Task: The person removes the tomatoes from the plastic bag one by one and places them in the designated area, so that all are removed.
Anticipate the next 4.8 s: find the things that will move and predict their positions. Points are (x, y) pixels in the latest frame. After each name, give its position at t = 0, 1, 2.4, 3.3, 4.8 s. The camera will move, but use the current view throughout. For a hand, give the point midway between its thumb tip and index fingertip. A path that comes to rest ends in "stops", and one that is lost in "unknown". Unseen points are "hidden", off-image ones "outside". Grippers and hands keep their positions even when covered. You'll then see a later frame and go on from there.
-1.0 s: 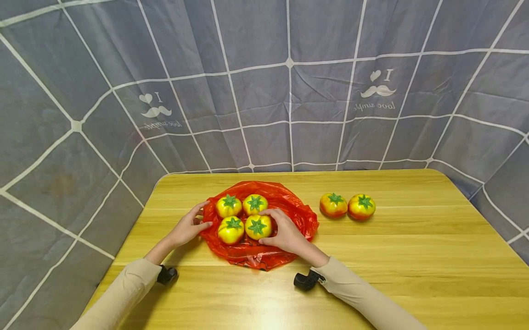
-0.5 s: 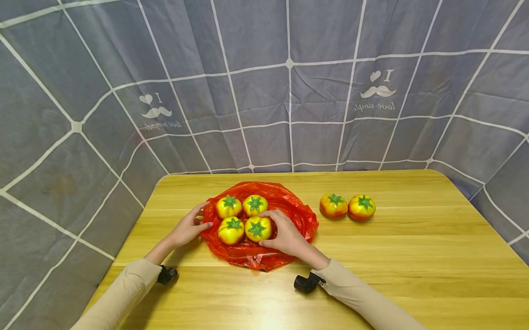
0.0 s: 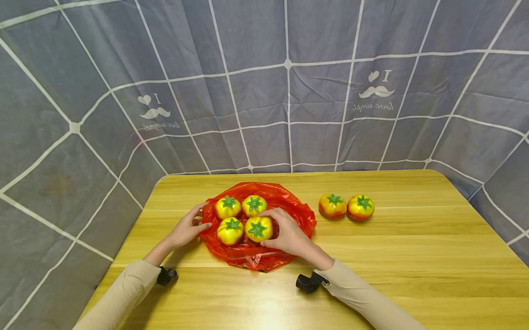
yellow-red tomato with green top: (259, 229) (272, 223) (302, 222) (335, 208) (378, 189)
right hand: (257, 230) (270, 225) (301, 224) (335, 211) (378, 190)

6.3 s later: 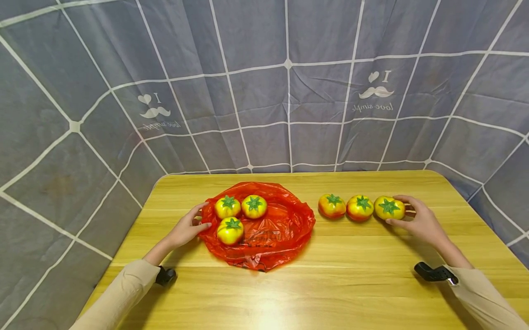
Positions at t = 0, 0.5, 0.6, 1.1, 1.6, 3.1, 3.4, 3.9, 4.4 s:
right hand: (390, 210) (389, 211) (389, 212) (388, 211) (389, 211) (389, 210) (391, 209) (394, 202) (391, 196)

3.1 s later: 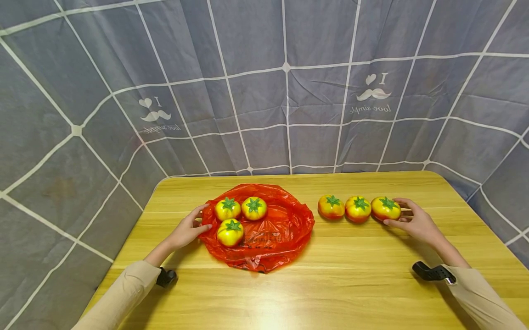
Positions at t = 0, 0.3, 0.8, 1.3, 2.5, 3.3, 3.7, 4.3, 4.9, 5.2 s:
right hand: (388, 211) (390, 210) (393, 202) (389, 196) (341, 198) (309, 194) (290, 192) (267, 191) (253, 194) (251, 197)

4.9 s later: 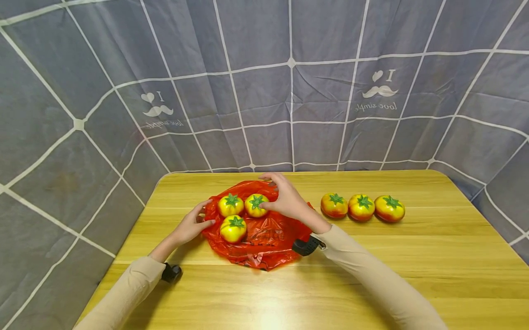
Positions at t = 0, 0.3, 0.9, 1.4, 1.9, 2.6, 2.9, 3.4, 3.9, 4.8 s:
right hand: (256, 192) (254, 195) (253, 198) (254, 200) (255, 203) (254, 207) (254, 208) (253, 207) (254, 207) (257, 206)

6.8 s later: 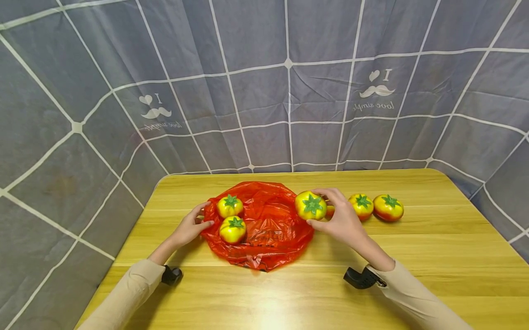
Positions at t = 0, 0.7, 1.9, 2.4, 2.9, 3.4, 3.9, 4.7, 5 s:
yellow-red tomato with green top: (311, 206) (337, 214) (338, 227) stops
right hand: (308, 208) (334, 215) (337, 228) (337, 228) (339, 229) (336, 229) (336, 230) (337, 223) (333, 219)

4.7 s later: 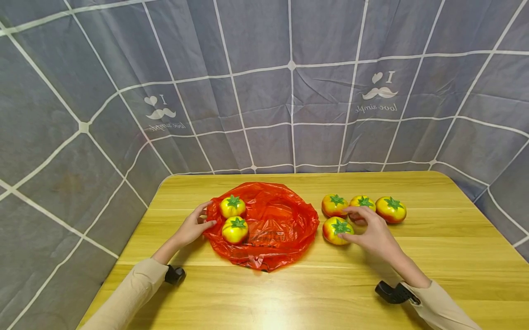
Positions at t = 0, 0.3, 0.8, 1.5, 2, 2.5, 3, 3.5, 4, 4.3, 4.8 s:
right hand: (339, 224) (335, 220) (320, 215) (289, 215) (266, 218) (250, 220) (242, 219) (239, 221) (235, 224) (234, 226) (232, 227)

